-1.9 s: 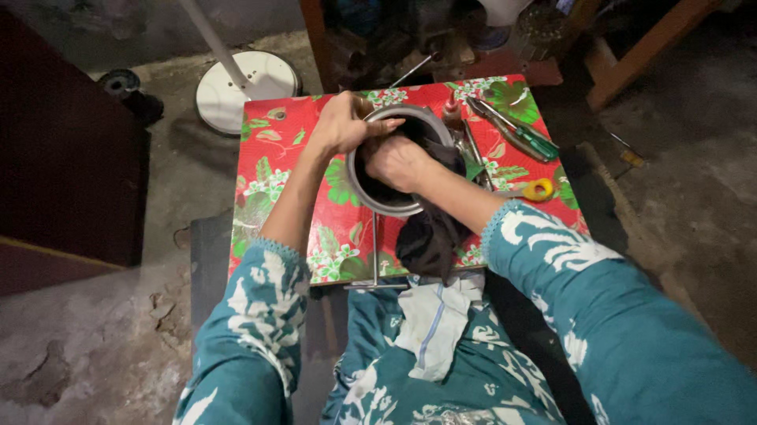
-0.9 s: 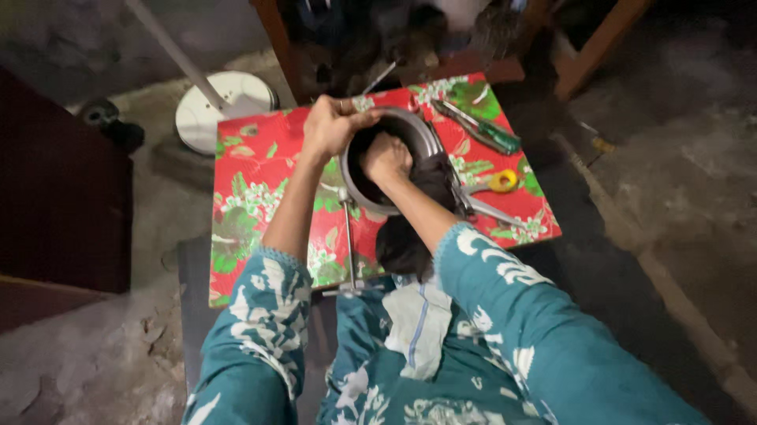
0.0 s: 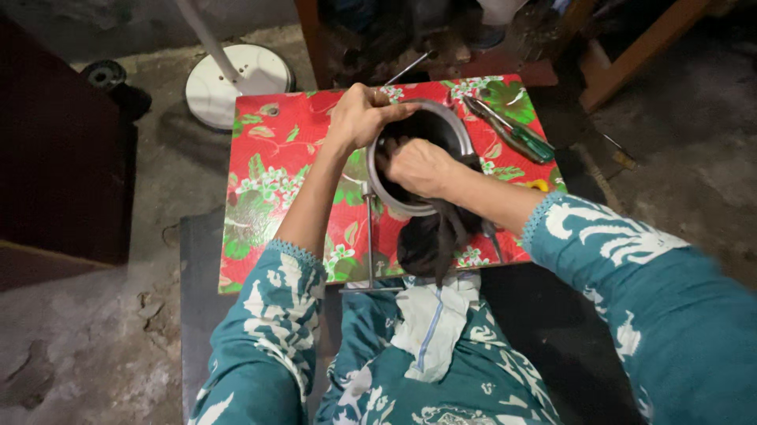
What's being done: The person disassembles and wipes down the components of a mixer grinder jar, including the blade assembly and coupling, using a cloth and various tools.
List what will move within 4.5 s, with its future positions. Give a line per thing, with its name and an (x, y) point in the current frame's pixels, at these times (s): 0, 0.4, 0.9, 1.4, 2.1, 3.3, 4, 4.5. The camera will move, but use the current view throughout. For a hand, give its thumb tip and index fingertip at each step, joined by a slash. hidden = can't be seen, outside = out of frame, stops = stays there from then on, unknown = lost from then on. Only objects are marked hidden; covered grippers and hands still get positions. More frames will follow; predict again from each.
dark brown cloth: (435, 231) (437, 238) (433, 236) (421, 232) (433, 231) (399, 225) (395, 208) (389, 212)
left hand: (411, 111)/(393, 122) (410, 113)/(401, 120) (414, 114)/(403, 119) (412, 109)/(393, 118) (405, 110)/(401, 112) (407, 123)/(402, 123) (402, 105)/(401, 111) (400, 106)/(402, 110)
right hand: (401, 171)/(392, 158) (396, 173)/(395, 172) (394, 148)/(394, 147) (396, 150)/(413, 136) (400, 179)/(405, 176) (401, 178)/(395, 170) (402, 134)/(402, 135) (392, 159)/(389, 153)

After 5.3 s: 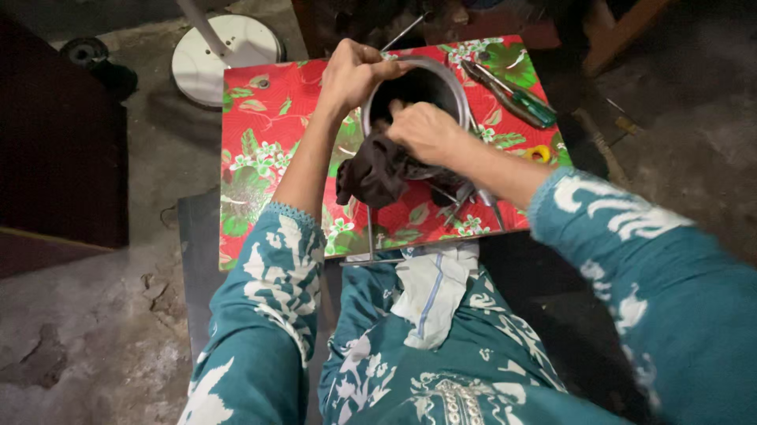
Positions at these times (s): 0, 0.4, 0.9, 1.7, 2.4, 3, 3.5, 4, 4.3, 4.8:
steel mixer grinder jar: (415, 114) (411, 112) (411, 105) (413, 111) (415, 116) (415, 113) (415, 100) (406, 101) stops
dark brown cloth: (373, 170) (370, 165) (375, 165) (364, 130) (358, 137) (366, 126) (411, 84) (410, 105) (408, 119) (396, 137)
left hand: (401, 70)/(384, 80) (389, 63)/(386, 72) (391, 62)/(392, 66) (390, 65)/(379, 77) (393, 68)/(387, 77) (394, 66)/(389, 73) (391, 49)/(380, 61) (374, 47)/(376, 55) (379, 49)/(379, 56) (378, 56)/(379, 63)
right hand: (402, 139)/(401, 133) (404, 136)/(409, 133) (390, 124)/(386, 117) (405, 121)/(398, 105) (397, 138)/(403, 135) (397, 131)/(404, 130) (392, 105)/(398, 97) (423, 140)/(424, 120) (418, 92)/(431, 77) (408, 134)/(392, 121)

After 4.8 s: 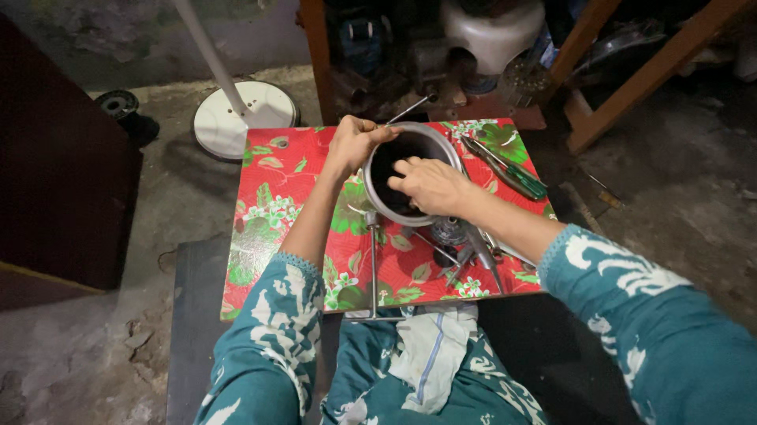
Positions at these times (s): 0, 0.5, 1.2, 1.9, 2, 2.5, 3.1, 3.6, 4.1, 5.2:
steel mixer grinder jar: (413, 174) (416, 177) (419, 182) (419, 181) (422, 183) (421, 180) (420, 184) (424, 183) (428, 180) (421, 182)
dark brown cloth: (402, 201) (402, 205) hidden hidden hidden hidden hidden hidden hidden (442, 199)
left hand: (390, 132)/(391, 137) (398, 136)/(390, 145) (398, 141)/(391, 152) (402, 137)/(396, 151) (402, 141)/(397, 151) (403, 141)/(403, 146) (405, 141)/(402, 148) (410, 140)/(406, 147) (408, 139)/(392, 155) (394, 152)/(385, 165)
right hand: (412, 198)/(399, 187) (405, 195)/(397, 179) (399, 200)/(393, 184) (405, 203)/(406, 198) (409, 205)/(407, 200) (397, 166)/(407, 169) (398, 199)/(388, 186) (402, 196)/(392, 179) (396, 166)/(407, 165) (456, 161)/(472, 143)

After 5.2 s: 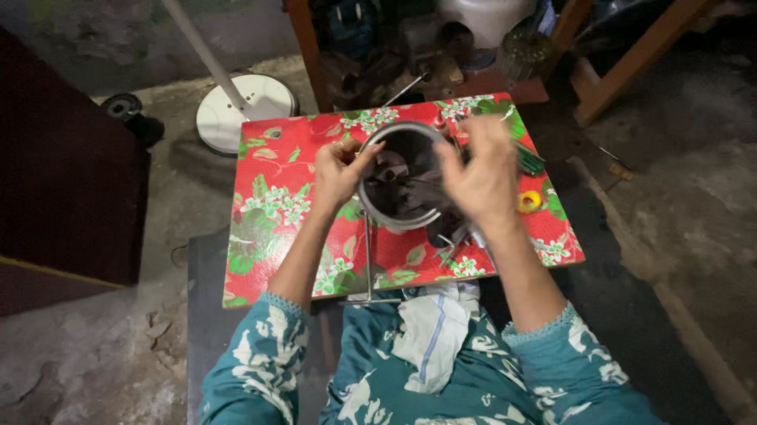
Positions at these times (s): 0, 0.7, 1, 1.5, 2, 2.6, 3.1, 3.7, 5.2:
steel mixer grinder jar: (405, 175) (409, 178) (404, 167) (408, 167) (414, 176) (416, 176) (418, 177) (414, 172) (415, 186)
dark brown cloth: (426, 191) (478, 179) (491, 176) stops
metal blade assembly: (389, 170) (386, 170) (384, 170) (390, 173) (396, 178) (397, 178) (399, 178) (392, 176) (396, 183)
left hand: (375, 145)/(367, 159) (385, 147)/(373, 161) (369, 140)/(367, 157) (372, 147)/(367, 161) (384, 146)/(376, 157) (388, 147)/(376, 158) (388, 148)/(377, 158) (384, 145)/(376, 159) (389, 158)/(383, 158)
right hand: (435, 152)/(451, 132) (392, 194)/(378, 178) (402, 194)/(392, 186) (416, 196)/(422, 188) (419, 207)/(417, 202) (410, 209)/(419, 206) (410, 209)/(420, 209) (412, 193)/(404, 195) (387, 212)/(382, 203)

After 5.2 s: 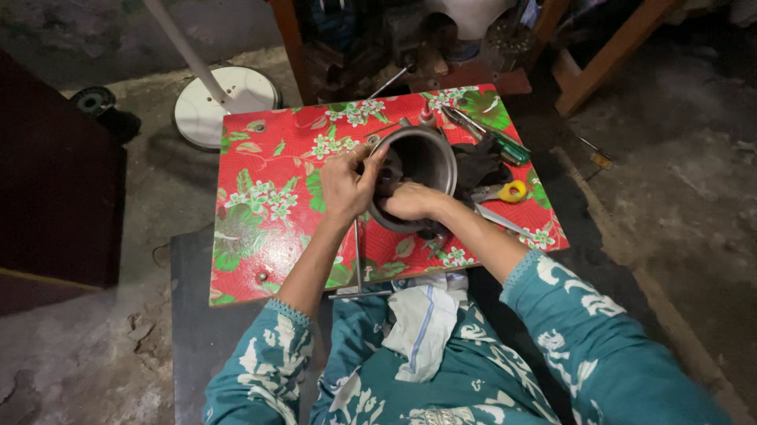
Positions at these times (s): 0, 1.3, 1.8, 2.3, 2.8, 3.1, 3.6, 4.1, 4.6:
steel mixer grinder jar: (410, 177) (371, 148) (375, 149) (382, 137) (377, 139) (373, 141) stops
left hand: (384, 149)/(377, 149) (323, 154)/(339, 146) (334, 156)/(356, 151) (330, 154)/(353, 146) (326, 157)/(344, 144) (321, 158)/(337, 148) stops
right hand: (380, 204)/(375, 195) (444, 164)/(445, 142) (390, 168)/(439, 130) (386, 163)/(438, 130) (400, 175)/(437, 137) (396, 178)/(430, 142) (391, 181)/(415, 152) stops

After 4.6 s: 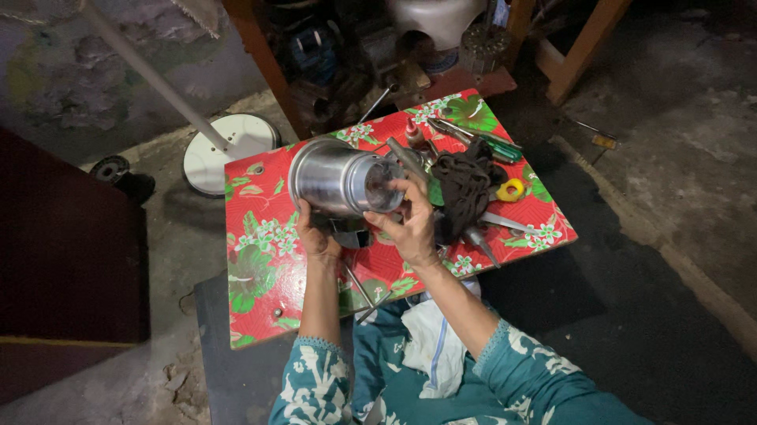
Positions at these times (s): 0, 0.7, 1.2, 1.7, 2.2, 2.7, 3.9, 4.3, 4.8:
steel mixer grinder jar: (345, 179) (357, 190) stops
left hand: (300, 200)/(315, 187) (319, 200)/(339, 186) (316, 196)/(345, 183) (318, 199)/(341, 185) (323, 203)/(336, 187) (318, 204)/(337, 187) (323, 203)/(341, 188) stops
right hand: (366, 215)/(385, 185) (363, 223)/(393, 173) (366, 225)/(405, 175) (373, 223)/(409, 175) (379, 221)/(409, 174) (381, 221)/(405, 175) (393, 195)/(403, 174) (395, 203)/(398, 196) (393, 208)/(399, 201)

